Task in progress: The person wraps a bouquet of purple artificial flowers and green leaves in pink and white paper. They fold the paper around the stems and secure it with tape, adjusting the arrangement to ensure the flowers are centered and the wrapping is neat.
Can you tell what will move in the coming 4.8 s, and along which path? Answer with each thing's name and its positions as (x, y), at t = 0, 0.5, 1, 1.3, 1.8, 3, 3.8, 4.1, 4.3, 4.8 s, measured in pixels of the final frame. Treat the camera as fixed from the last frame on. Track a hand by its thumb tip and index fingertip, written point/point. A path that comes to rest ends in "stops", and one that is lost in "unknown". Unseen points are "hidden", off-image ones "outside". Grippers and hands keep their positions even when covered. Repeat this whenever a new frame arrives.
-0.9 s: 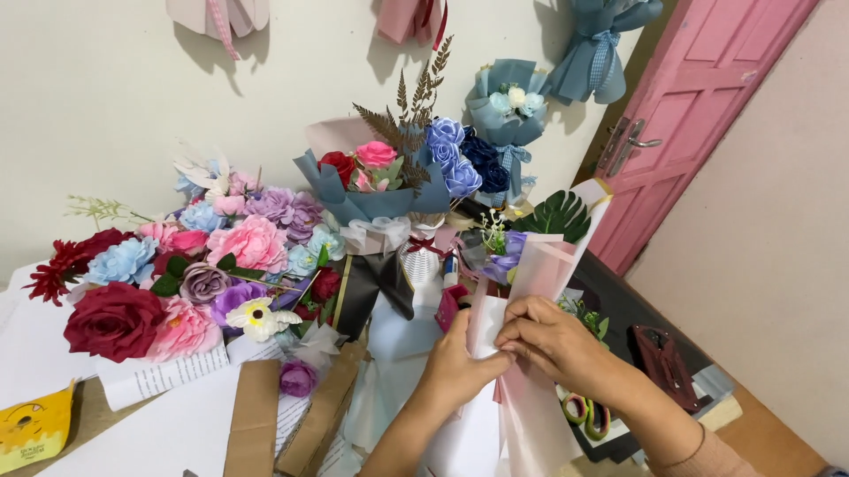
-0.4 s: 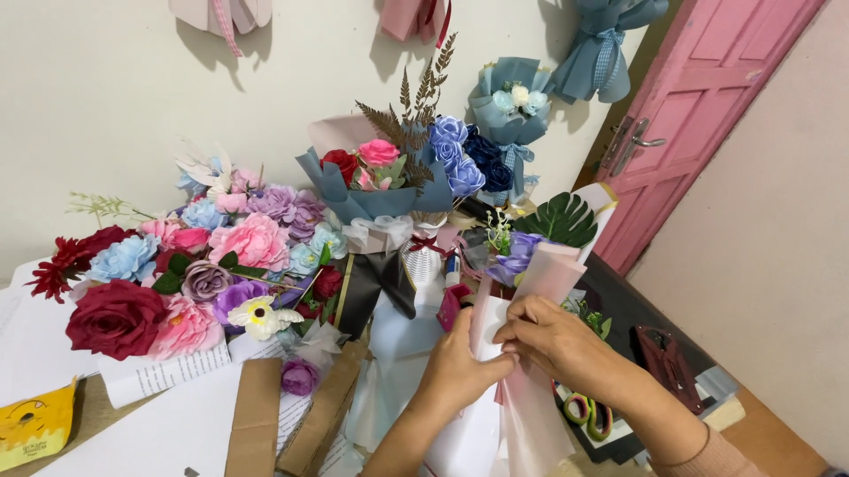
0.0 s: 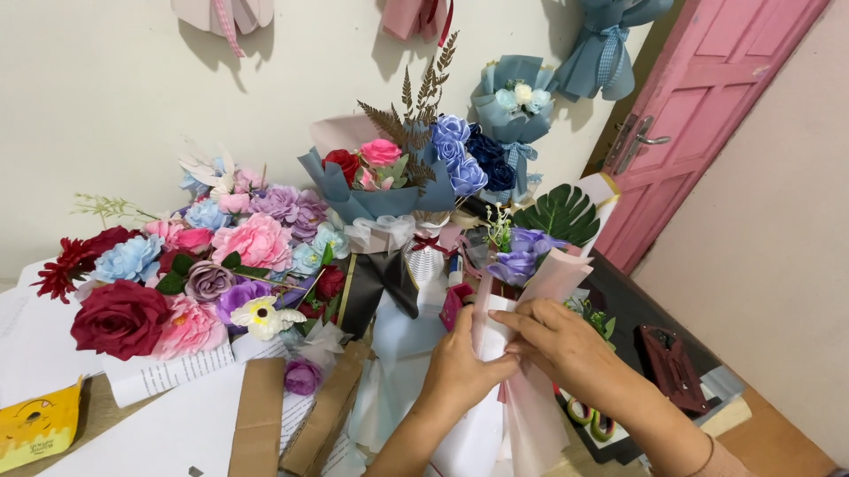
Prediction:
purple rose bouquet in pink and white paper: (519, 286) (510, 269) (498, 256) (473, 260) (464, 254) (427, 257) (420, 260) (415, 256) (409, 257) (416, 246)
left hand: (516, 356)/(477, 307) (505, 343)/(464, 294) (508, 339)/(455, 294) (486, 321)/(421, 286) (455, 317)/(409, 289) (409, 324)/(381, 326) (388, 305)/(381, 313) (431, 343)/(357, 295) (437, 331)/(407, 300) (426, 314)/(400, 283)
right hand: (511, 346)/(494, 313) (488, 338)/(509, 311) (528, 325)/(554, 317) (494, 353)/(496, 323) (447, 336)/(461, 292) (408, 340)/(451, 274) (403, 338)/(435, 289) (402, 343)/(454, 288) (412, 342)/(435, 288) (417, 326)/(427, 285)

